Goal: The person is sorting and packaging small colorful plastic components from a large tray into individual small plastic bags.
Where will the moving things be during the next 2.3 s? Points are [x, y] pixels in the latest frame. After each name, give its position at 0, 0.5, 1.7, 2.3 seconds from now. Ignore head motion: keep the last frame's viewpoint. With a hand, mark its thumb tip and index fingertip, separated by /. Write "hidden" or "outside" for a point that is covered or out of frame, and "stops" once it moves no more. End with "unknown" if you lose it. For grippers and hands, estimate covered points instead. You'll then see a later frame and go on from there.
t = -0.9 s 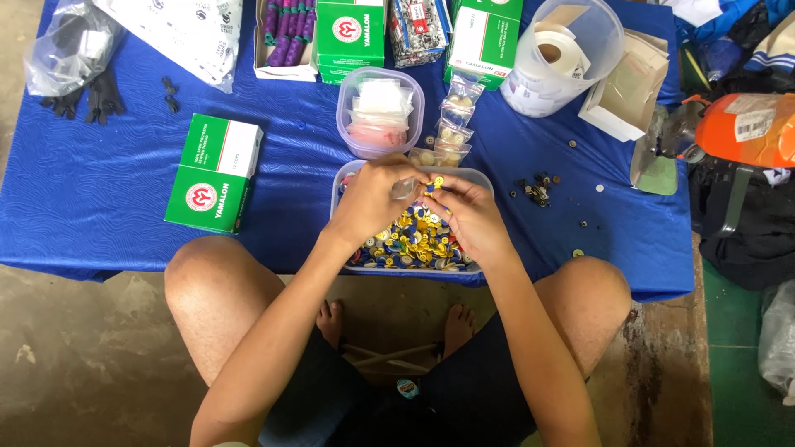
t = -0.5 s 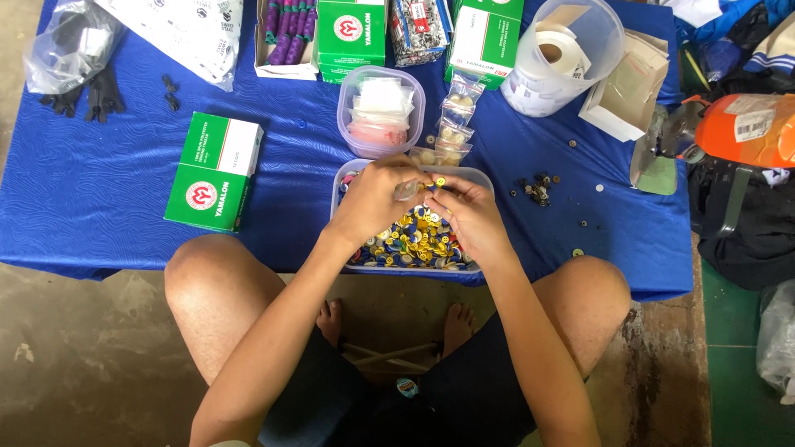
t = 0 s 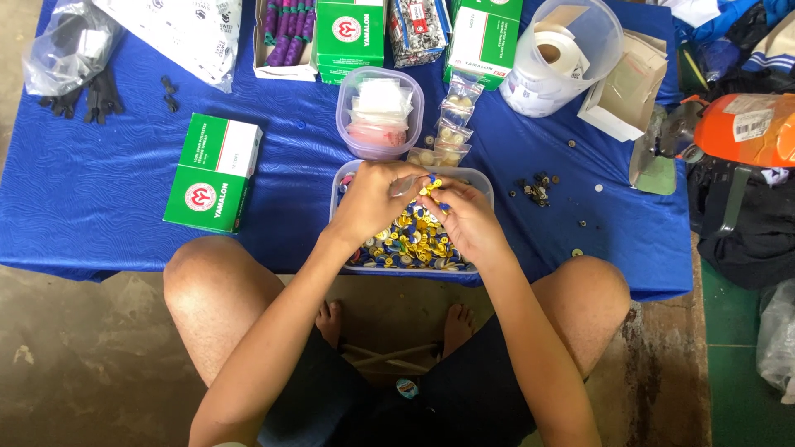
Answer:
small clear plastic bag: [402, 187] [392, 187] [423, 205] [423, 202]
handful of yellow and blue buttons: [431, 185] [438, 188] [434, 198] [425, 201]
left hand: [422, 181]/[433, 179] [396, 187]/[407, 185] [430, 223]/[427, 200] [432, 221]/[427, 195]
right hand: [431, 191]/[428, 180] [442, 197]/[426, 176] [445, 206]/[434, 191] [443, 208]/[426, 186]

